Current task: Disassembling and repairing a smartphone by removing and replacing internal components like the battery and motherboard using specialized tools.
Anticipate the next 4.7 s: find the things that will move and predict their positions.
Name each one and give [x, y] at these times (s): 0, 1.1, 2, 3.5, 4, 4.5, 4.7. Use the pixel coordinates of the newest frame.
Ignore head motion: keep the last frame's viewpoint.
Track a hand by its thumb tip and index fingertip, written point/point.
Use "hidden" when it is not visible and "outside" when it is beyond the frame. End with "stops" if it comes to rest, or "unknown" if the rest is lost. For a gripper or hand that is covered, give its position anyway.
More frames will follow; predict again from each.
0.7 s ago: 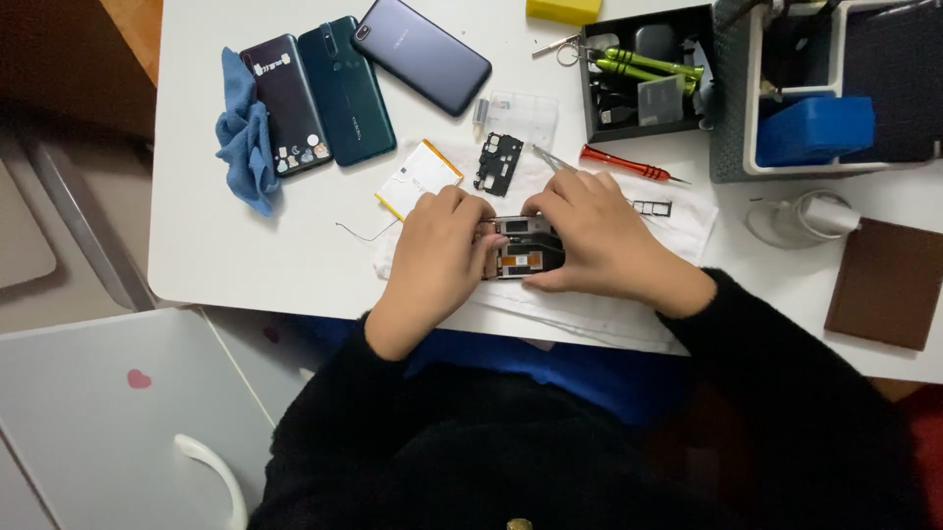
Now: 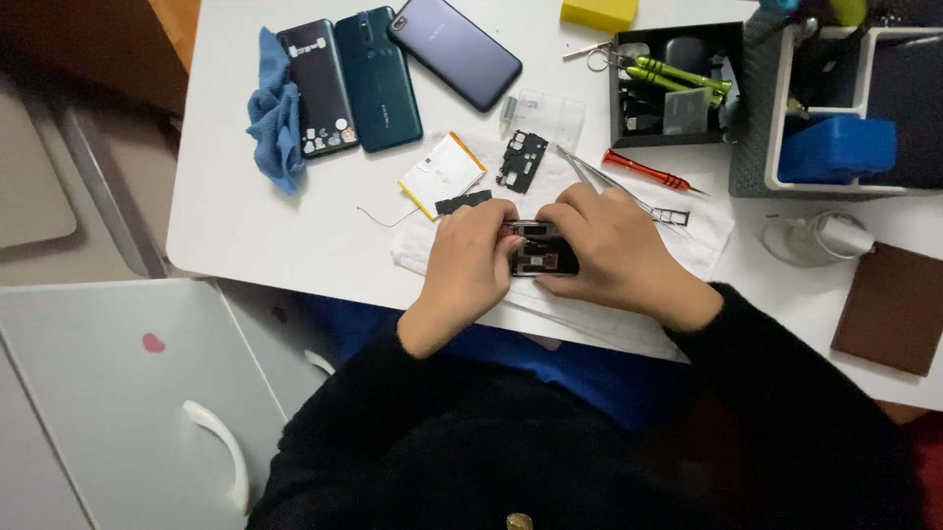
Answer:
small black speaker module: [463, 202] [463, 202] [463, 202] [463, 202] [464, 208] [561, 204] [592, 212]
left hand: [517, 238]/[515, 223] [511, 247]/[518, 216] [511, 246]/[518, 215] [470, 211]/[469, 179] [462, 215]/[457, 205] [544, 224]/[549, 193] [583, 239]/[583, 202]
right hand: [546, 276]/[540, 216] [547, 276]/[537, 217] [546, 273]/[538, 218] [549, 287]/[546, 213] [545, 281]/[542, 206] [648, 168]/[640, 145] [609, 207]/[598, 198]

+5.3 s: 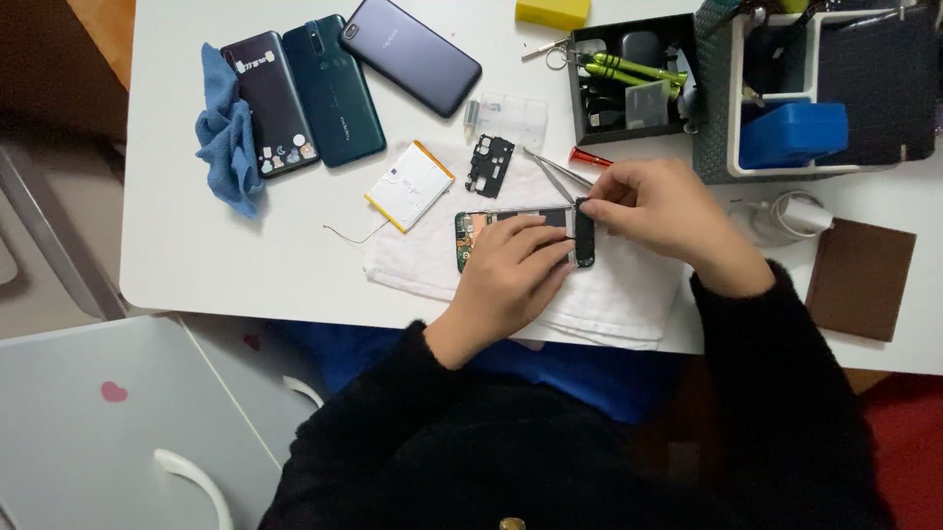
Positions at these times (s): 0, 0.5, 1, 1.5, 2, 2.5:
black plastic motherboard cover: [489, 165] [489, 165] [489, 165] [498, 157] [474, 229] [470, 242]
left hand: [568, 260]/[575, 242] [571, 264]/[581, 257] [571, 268]/[586, 259] [506, 170]/[487, 128] [475, 240]/[490, 233] [480, 271]/[480, 257]
right hand: [588, 213]/[590, 203] [586, 224]/[580, 204] [582, 217]/[586, 208] [570, 220]/[566, 199] [559, 220]/[554, 202] [553, 222]/[556, 205]

